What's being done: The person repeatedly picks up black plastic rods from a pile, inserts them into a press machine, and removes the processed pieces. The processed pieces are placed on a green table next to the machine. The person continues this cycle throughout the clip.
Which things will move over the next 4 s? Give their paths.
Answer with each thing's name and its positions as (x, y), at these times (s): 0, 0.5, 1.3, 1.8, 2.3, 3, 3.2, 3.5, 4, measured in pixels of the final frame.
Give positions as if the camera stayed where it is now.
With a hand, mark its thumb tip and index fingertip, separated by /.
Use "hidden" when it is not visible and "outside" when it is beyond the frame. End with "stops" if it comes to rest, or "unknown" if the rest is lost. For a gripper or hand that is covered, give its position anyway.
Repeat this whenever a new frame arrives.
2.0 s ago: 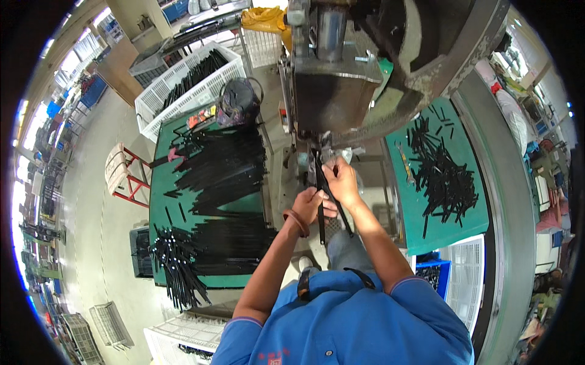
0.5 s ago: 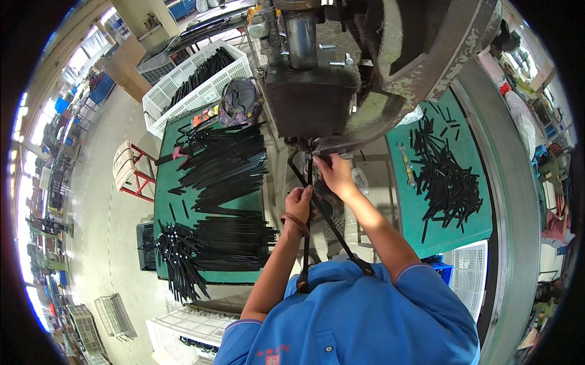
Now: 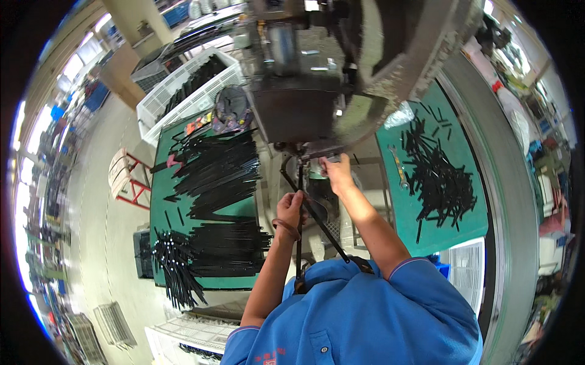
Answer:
pair of long black rods: (307, 210) (299, 222) (303, 224) (305, 219) (309, 206) (309, 210) (308, 213) (309, 212) (285, 223)
short black link strip: hidden hidden hidden (379, 185) (312, 173) (314, 177) (313, 178) (316, 173) (289, 176)
short black link strip: hidden hidden hidden hidden hidden (345, 202) (339, 198) (335, 187) (308, 170)
left hand: (298, 191)/(302, 197) (289, 197)/(291, 202) (290, 199)/(291, 202) (296, 199)/(297, 204) (304, 194)/(305, 199) (304, 193)/(306, 197) (302, 193)/(304, 198) (304, 191)/(307, 196) (277, 204)/(280, 209)
right hand: (322, 157)/(324, 160) (440, 225)/(439, 227) (437, 200)/(440, 200) (380, 181)/(384, 182) (320, 181)/(325, 179) (347, 199)/(349, 199) (342, 194)/(345, 195) (337, 185)/(340, 187) (314, 173)/(319, 172)

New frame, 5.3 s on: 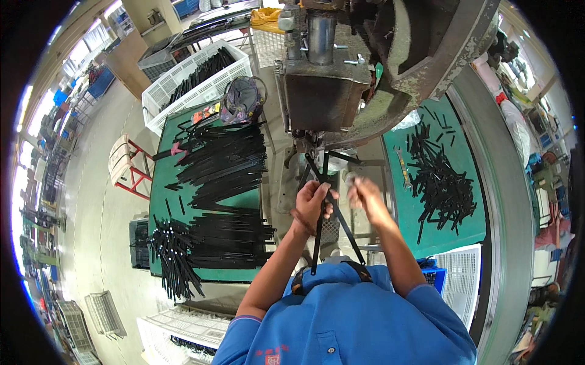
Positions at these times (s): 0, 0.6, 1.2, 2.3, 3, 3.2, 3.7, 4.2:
pair of long black rods: (328, 199) (331, 198) (330, 201) (215, 280) (186, 269) (176, 260) (172, 261) hidden
short black link strip: (343, 157) (349, 158) (349, 165) (180, 271) (164, 252) hidden hidden hidden
pair of long black rods: hidden hidden hidden hidden (244, 219) (247, 214) (240, 210) (274, 214)
left hand: (325, 185)/(327, 189) (330, 178)/(332, 184) (331, 185)/(332, 187) (211, 275)/(210, 261) (179, 263)/(179, 253) (172, 253)/(172, 245) (173, 248)/(167, 241) (247, 200)/(253, 200)
right hand: (358, 179)/(352, 183) (346, 218)/(338, 218) (345, 220)/(337, 221) (259, 224)/(258, 213) (264, 223)/(266, 215) (266, 221)/(267, 215) (266, 219)/(266, 221) (297, 229)/(295, 231)

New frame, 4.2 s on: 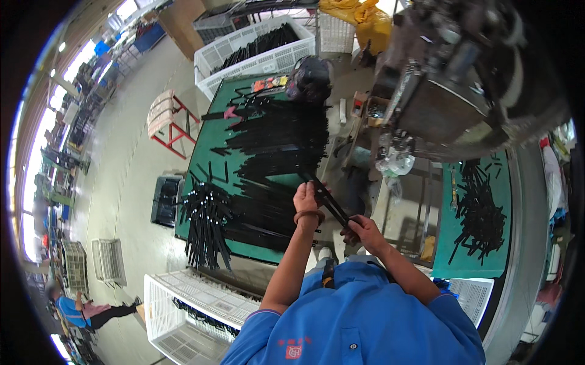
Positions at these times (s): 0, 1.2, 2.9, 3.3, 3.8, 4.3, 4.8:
pair of long black rods: (331, 203) (378, 191) (382, 193) (382, 191) (383, 191) (385, 191) (379, 199)
left hand: (305, 183)/(311, 183) (382, 176)/(384, 183) (375, 183)/(380, 188) (375, 187)/(379, 192) (378, 187)/(381, 192) (379, 183)/(383, 190) (377, 178)/(382, 184)
right hand: (351, 223)/(347, 224) (394, 146)/(397, 133) (392, 172)/(390, 176) (386, 166)/(387, 170) (391, 186)/(391, 192) (395, 183)/(395, 189) (387, 218)/(388, 221)

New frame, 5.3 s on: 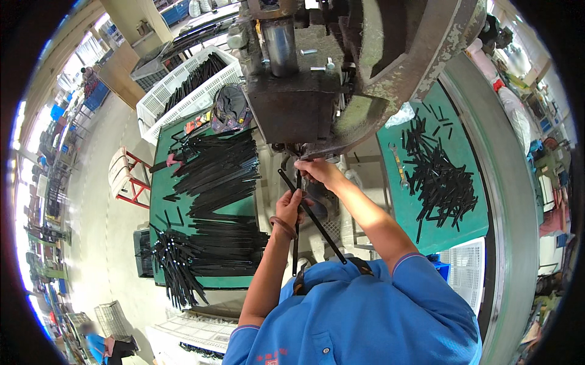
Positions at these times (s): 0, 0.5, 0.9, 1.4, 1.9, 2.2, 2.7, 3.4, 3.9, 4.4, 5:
pair of long black rods: (304, 210) (302, 214) (298, 221) (300, 222) (300, 222) (297, 220) (299, 218) (303, 220) (305, 206) stops
short black link strip: hidden hidden hidden hidden hidden hidden hidden (375, 192) (315, 179) stops
short black link strip: hidden hidden hidden hidden hidden hidden hidden hidden (330, 198) (328, 197) (345, 210)
left hand: (298, 190)/(304, 194) (297, 191)/(302, 193) (288, 195)/(294, 197) (288, 197)/(293, 198) (289, 196)/(294, 197) (289, 194)/(294, 196) (291, 194)/(296, 197) (295, 194)/(301, 197) (301, 191)/(306, 194) stops
right hand: (296, 162)/(301, 171) (347, 173)/(347, 176) (439, 207)/(443, 210) (433, 186)/(433, 186) (430, 204)/(434, 205) (434, 207)/(436, 206) (436, 207)/(438, 207) (377, 194)/(383, 196) (319, 186)/(325, 185) (317, 182)/(323, 182) (343, 202)/(350, 205)

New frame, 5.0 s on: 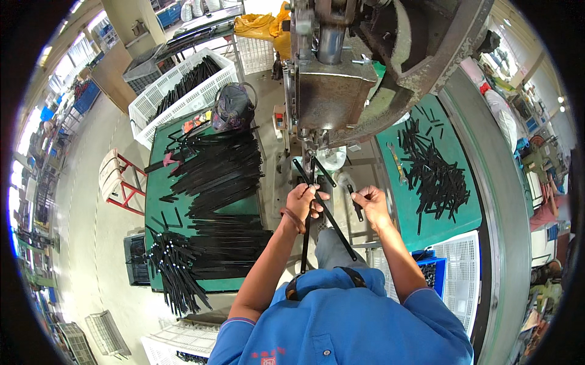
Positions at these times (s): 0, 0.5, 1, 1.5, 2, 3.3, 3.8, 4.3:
pair of long black rods: (316, 203) (319, 200) (287, 224) (286, 232) (284, 237) (325, 196) (323, 197) (270, 223)
short black link strip: (324, 172) (332, 165) (292, 186) (286, 196) (284, 200) (345, 175) (344, 175) (270, 194)
short black link strip: (355, 203) (359, 197) (317, 167) (316, 169) (296, 162) (298, 149) (298, 148) (238, 186)
left hand: (314, 187)/(318, 189) (316, 185)/(320, 187) (279, 208)/(284, 207) (277, 220)/(281, 223) (275, 225)/(280, 225) (325, 188)/(329, 191) (326, 185)/(330, 189) (279, 219)/(272, 214)
right hand: (353, 195)/(359, 198) (355, 187)/(362, 190) (315, 162)/(322, 165) (316, 163)/(322, 165) (313, 160)/(319, 161) (331, 217)/(324, 221) (332, 216)/(324, 220) (288, 244)/(286, 237)

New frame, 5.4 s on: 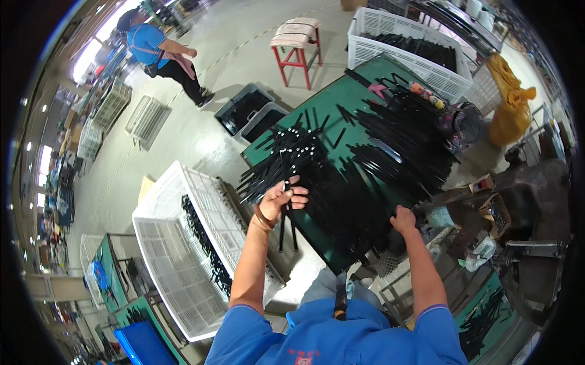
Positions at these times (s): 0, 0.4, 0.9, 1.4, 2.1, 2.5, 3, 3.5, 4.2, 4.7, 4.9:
pair of long black rods: (288, 205) (273, 171) hidden hidden hidden hidden hidden hidden hidden hidden hidden
pair of long black rods: hidden (393, 211) (412, 242) (420, 289) (455, 274) (452, 273) (449, 269) (447, 268) (454, 272) (455, 274) (457, 276)
left hand: (291, 190)/(298, 178) (279, 159)/(282, 149) (369, 214)/(383, 197) (413, 291)/(412, 285) (473, 266)/(470, 274) (470, 260)/(467, 270) (461, 266)/(461, 269) (445, 265)/(445, 269) (450, 277)/(443, 281) (448, 274)/(441, 277) (452, 274)/(446, 276)
right hand: (393, 217)/(398, 213) (401, 245)/(396, 247) (416, 280)/(411, 282) (477, 251)/(476, 250) (482, 250)/(489, 245) (478, 268)/(480, 264) (485, 253)/(478, 256) (474, 258)/(470, 258) (460, 269)/(453, 273) (463, 271)/(456, 277) (466, 275)/(459, 282)

